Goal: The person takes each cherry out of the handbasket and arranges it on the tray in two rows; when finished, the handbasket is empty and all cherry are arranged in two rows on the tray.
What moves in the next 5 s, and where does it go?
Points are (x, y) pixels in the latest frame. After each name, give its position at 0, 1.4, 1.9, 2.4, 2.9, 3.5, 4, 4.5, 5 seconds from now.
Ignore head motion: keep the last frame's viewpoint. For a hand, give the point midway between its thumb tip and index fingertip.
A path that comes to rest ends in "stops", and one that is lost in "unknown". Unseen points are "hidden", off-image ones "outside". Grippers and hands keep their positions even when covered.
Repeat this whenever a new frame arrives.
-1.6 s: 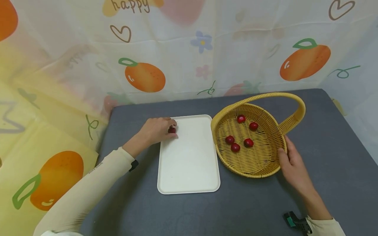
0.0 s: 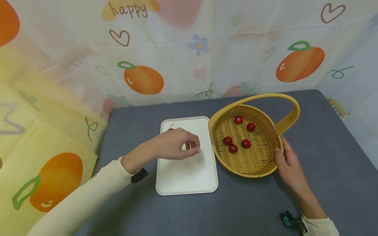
dark red cherry: (233, 148) hidden hidden hidden hidden (216, 175) (188, 153) (182, 135) (183, 131)
left hand: (195, 151) (231, 147) (230, 148) (230, 150) (235, 153) (213, 174) (186, 155) (181, 136) (182, 132)

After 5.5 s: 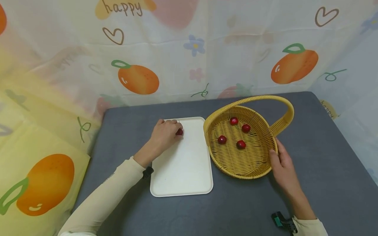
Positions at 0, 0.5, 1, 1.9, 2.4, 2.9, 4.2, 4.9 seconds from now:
left hand: (178, 134) (179, 134) (179, 132) (198, 153) (237, 160) (249, 143) (241, 140) (242, 146)

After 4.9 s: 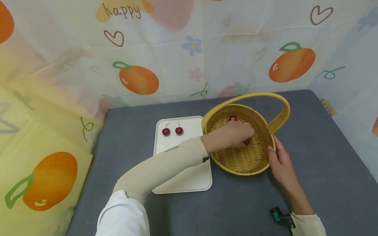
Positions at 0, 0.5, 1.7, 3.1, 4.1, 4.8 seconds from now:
dark red cherry: (246, 141) (243, 143) (183, 116) (192, 129) stops
left hand: (241, 144) (239, 147) (181, 118) (190, 132) stops

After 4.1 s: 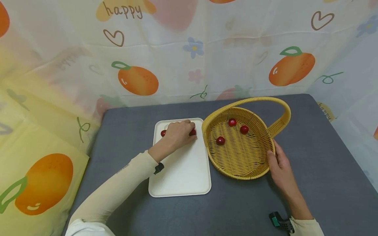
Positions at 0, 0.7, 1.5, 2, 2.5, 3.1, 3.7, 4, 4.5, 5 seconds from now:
left hand: (191, 135) (191, 134) (190, 135) (205, 165) (225, 149) (220, 143) stops

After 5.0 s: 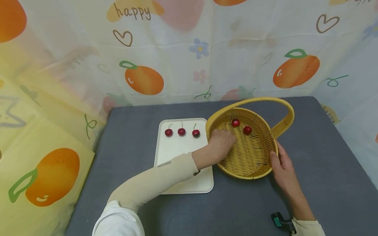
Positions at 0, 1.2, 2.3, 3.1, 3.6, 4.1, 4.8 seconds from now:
dark red cherry: hidden (204, 168) (166, 151) stops
left hand: (222, 143) (199, 166) (163, 152) (164, 152) (164, 152) (166, 149) (181, 155)

